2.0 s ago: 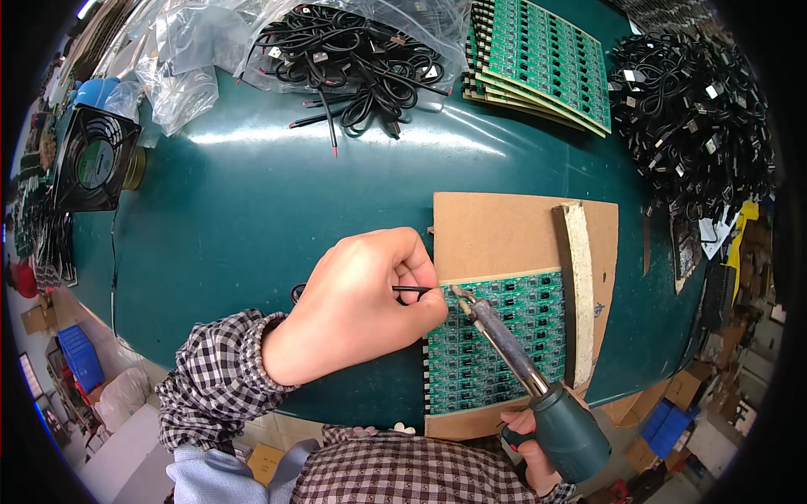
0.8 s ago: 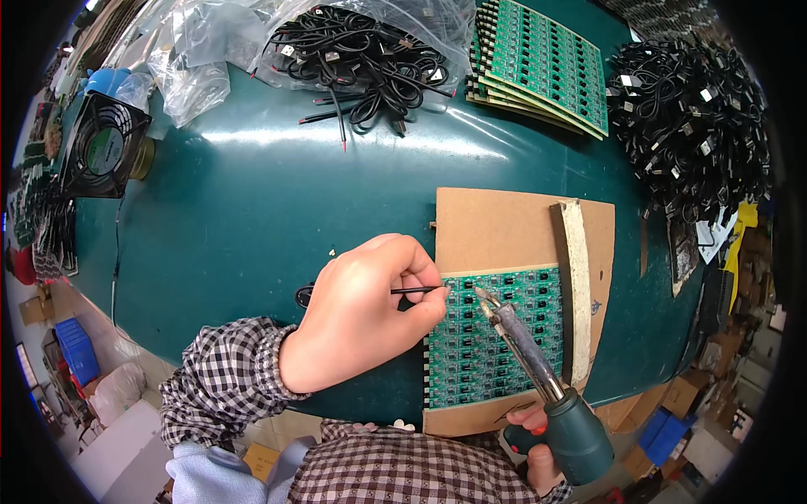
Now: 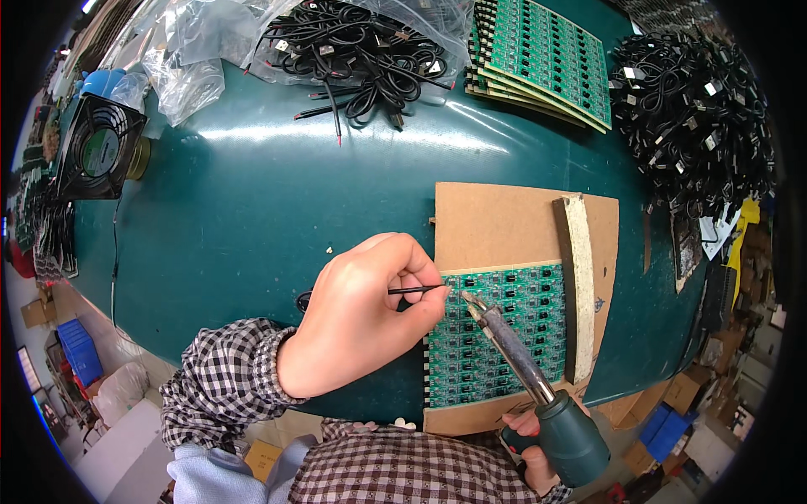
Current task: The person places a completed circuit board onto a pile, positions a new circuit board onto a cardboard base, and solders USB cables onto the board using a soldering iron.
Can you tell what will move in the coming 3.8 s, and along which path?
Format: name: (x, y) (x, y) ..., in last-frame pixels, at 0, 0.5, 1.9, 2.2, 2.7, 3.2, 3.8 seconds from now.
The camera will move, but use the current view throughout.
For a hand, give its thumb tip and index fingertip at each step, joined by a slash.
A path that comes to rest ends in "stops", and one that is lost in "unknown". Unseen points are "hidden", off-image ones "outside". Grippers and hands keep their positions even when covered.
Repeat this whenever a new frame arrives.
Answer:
green soldering gun: (551, 403) (548, 402) (614, 402) (623, 404) (635, 397) (635, 375) (645, 377)
black USB cable: (304, 301) (303, 303) (375, 265) stops
left hand: (434, 291)/(424, 283) (436, 293)/(425, 284) (450, 475)/(492, 455) outside (360, 228)/(415, 170) (344, 155)/(373, 116) (262, 206)/(256, 184)
right hand: (526, 450)/(542, 407) (518, 442)/(532, 407) (597, 450)/(598, 394) (604, 452)/(612, 388) (613, 436)/(597, 410) (617, 422)/(597, 407) (629, 426)/(599, 403)

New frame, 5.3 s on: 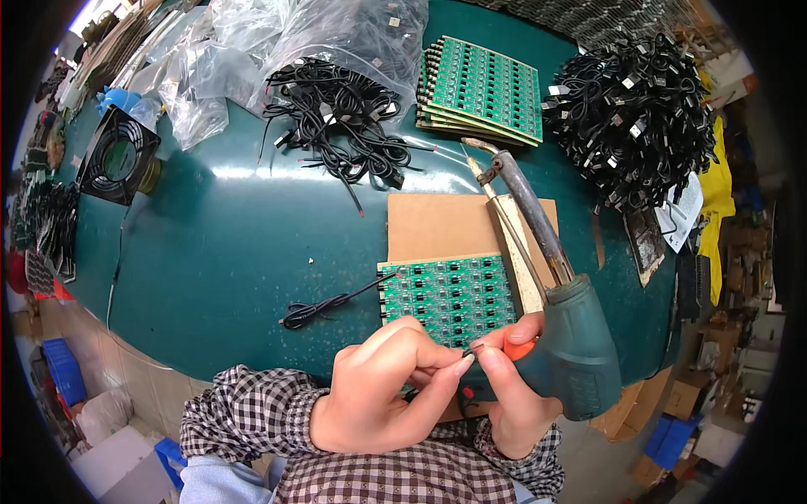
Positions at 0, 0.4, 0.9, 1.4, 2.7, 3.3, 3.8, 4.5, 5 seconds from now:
green soldering gun: (570, 296) (571, 327) (570, 369) (541, 382) (516, 380) (516, 380) (517, 381) (525, 383) (537, 381)
black USB cable: (464, 357) (395, 340) (375, 295) (375, 300) (373, 303) stops
left hand: (458, 367)/(450, 362) (380, 353)/(371, 341) (394, 291)/(384, 283) stops
right hand: (479, 360)/(515, 328) (490, 380)/(524, 348) (556, 417)/(561, 356) (507, 429)/(503, 398) (482, 422)/(486, 405) (480, 431)/(493, 395) (481, 430)/(493, 399) (491, 428)/(491, 407) (510, 426)/(502, 389)

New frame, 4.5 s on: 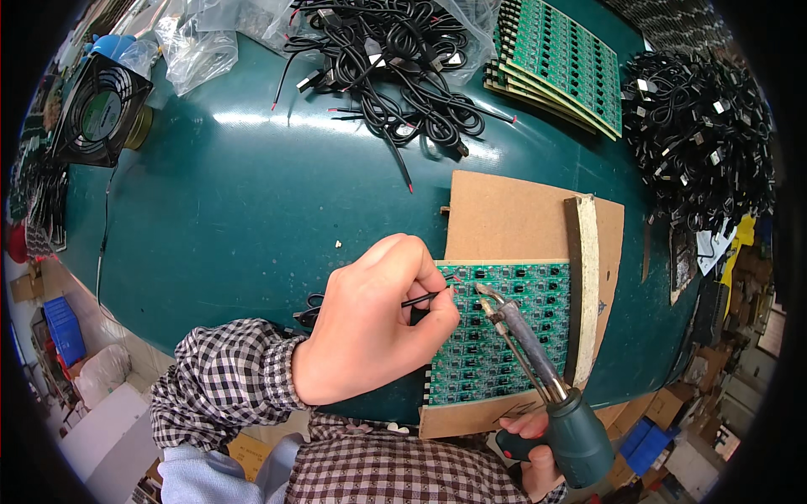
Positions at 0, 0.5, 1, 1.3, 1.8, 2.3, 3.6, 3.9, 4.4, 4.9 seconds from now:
green soldering gun: (562, 402) (574, 401) (570, 401) (561, 406) (552, 404) (548, 403) (623, 381) (630, 374) (637, 379) (632, 368)
black USB cable: (415, 301) (408, 301) (418, 302) (416, 297) (416, 296) (419, 297) (333, 317) stops
black USB cable: hidden hidden hidden hidden hidden hidden (372, 59) (326, 164) (340, 164) (261, 191)
black USB cable: hidden hidden hidden hidden hidden hidden hidden hidden (353, 205) (276, 190)
left hand: (445, 292)/(428, 292) (441, 291)/(429, 288) (444, 300)/(432, 293) (442, 298)/(433, 290) (441, 300)/(430, 290) (439, 300)/(432, 290) (317, 116)/(336, 86) (358, 227)/(377, 189) (323, 185)/(323, 148) (271, 191)/(245, 134)
right hand: (523, 446)/(523, 422) (542, 447)/(535, 403) (554, 447)/(546, 404) (522, 449)/(523, 420) (515, 446)/(522, 425) (505, 454)/(538, 408) (610, 424)/(589, 404) (615, 422)/(586, 400) (622, 428)/(594, 402) (625, 417)/(605, 373)

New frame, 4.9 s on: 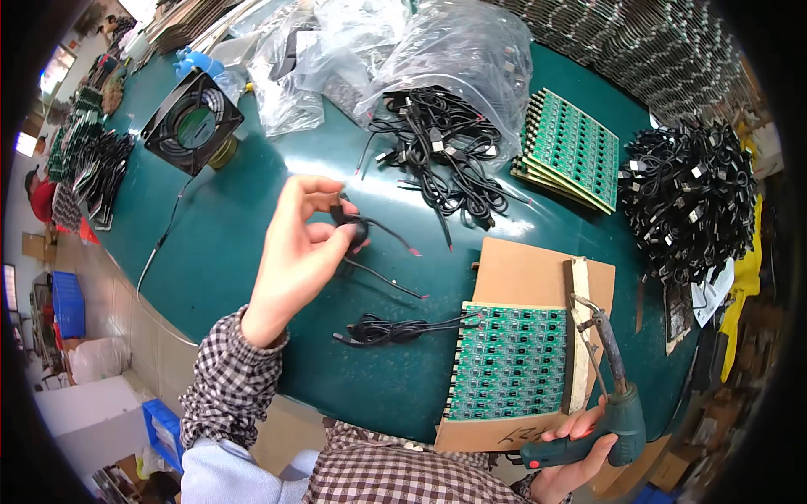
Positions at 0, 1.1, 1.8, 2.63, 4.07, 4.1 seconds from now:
green soldering gun: (622, 396) (628, 395) (625, 400) (593, 366) (591, 375) (597, 376)
black USB cable: (348, 229) (333, 236) (384, 310) (522, 410) (495, 438) (496, 436)
black USB cable: (363, 231) (393, 221) stops
left hand: (356, 231)/(341, 185) (342, 226)/(326, 187) (375, 321)/(370, 321) (512, 421)/(517, 410) (477, 437)/(487, 427) (468, 434)/(480, 423)
right hand: (616, 436)/(599, 403) (624, 435)/(612, 389) (620, 440)/(608, 394) (519, 414)/(547, 387) (530, 421)/(553, 396) (536, 422)/(561, 400)

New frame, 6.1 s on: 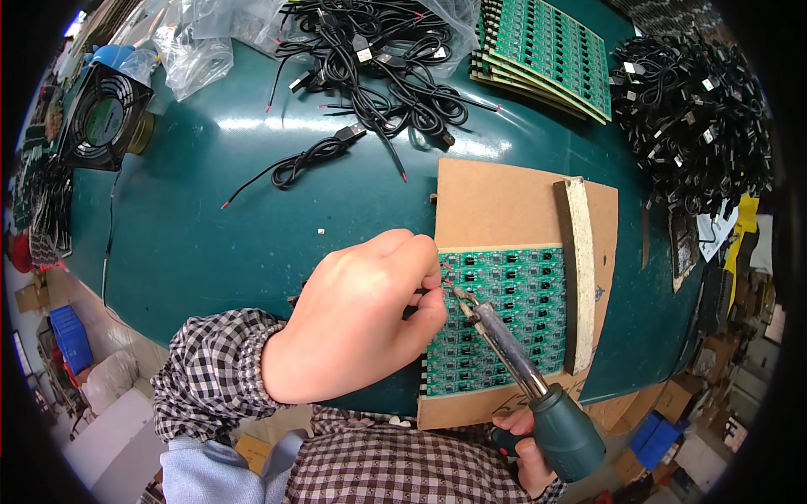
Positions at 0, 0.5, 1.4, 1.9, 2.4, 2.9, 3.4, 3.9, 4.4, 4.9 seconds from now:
green soldering gun: (545, 397) (553, 400) (561, 403) (546, 410) (539, 408) (549, 409) (541, 408) (544, 410) (594, 389) (590, 348)
black USB cable: (420, 292) (421, 292) (429, 308) (426, 309) (425, 309) (425, 309) (424, 309) (432, 309) (440, 309) hidden
left hand: (428, 295)/(422, 289) (427, 293)/(422, 289) (435, 309)/(431, 303) (432, 307)/(429, 302) unknown
right hand: (492, 449)/(533, 390) (516, 436)/(523, 417) (540, 443)/(528, 414) (523, 452)/(520, 430) (519, 446)/(516, 429) (524, 452)/(519, 430) (517, 449)/(511, 435) (518, 450)/(513, 435) (576, 432)/(560, 407) (566, 395)/(557, 378)

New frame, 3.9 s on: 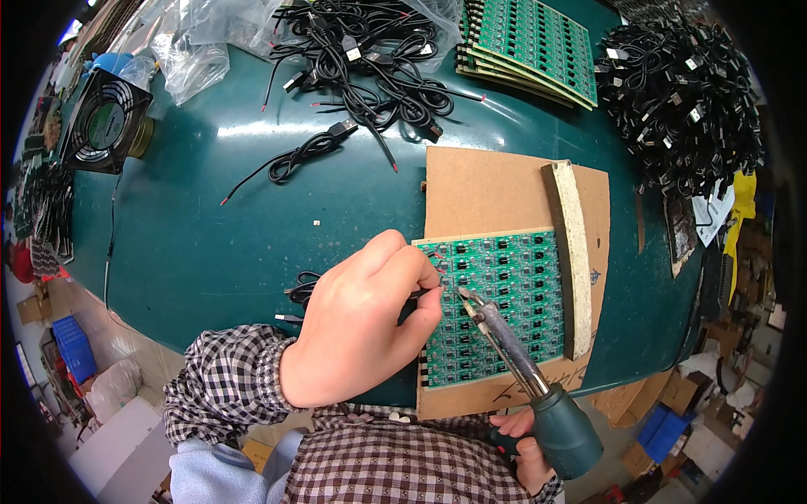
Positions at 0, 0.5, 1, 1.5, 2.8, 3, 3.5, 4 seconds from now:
green soldering gun: (546, 397) (595, 372) (588, 330) (599, 345) (599, 290) (594, 292) (587, 300) (589, 352)
black USB cable: (424, 291) (431, 289) hidden hidden (337, 321) stops
black USB cable: (301, 154) (301, 154) (301, 154) (196, 200) (498, 351) (494, 352) (490, 351) (395, 315)
right hand: (521, 438)/(516, 425) (579, 417)/(562, 393) (566, 378)/(556, 362) (577, 385)/(565, 361) (511, 361)/(553, 319) (507, 361)/(547, 320) (506, 365)/(541, 337) (554, 404)/(556, 362)

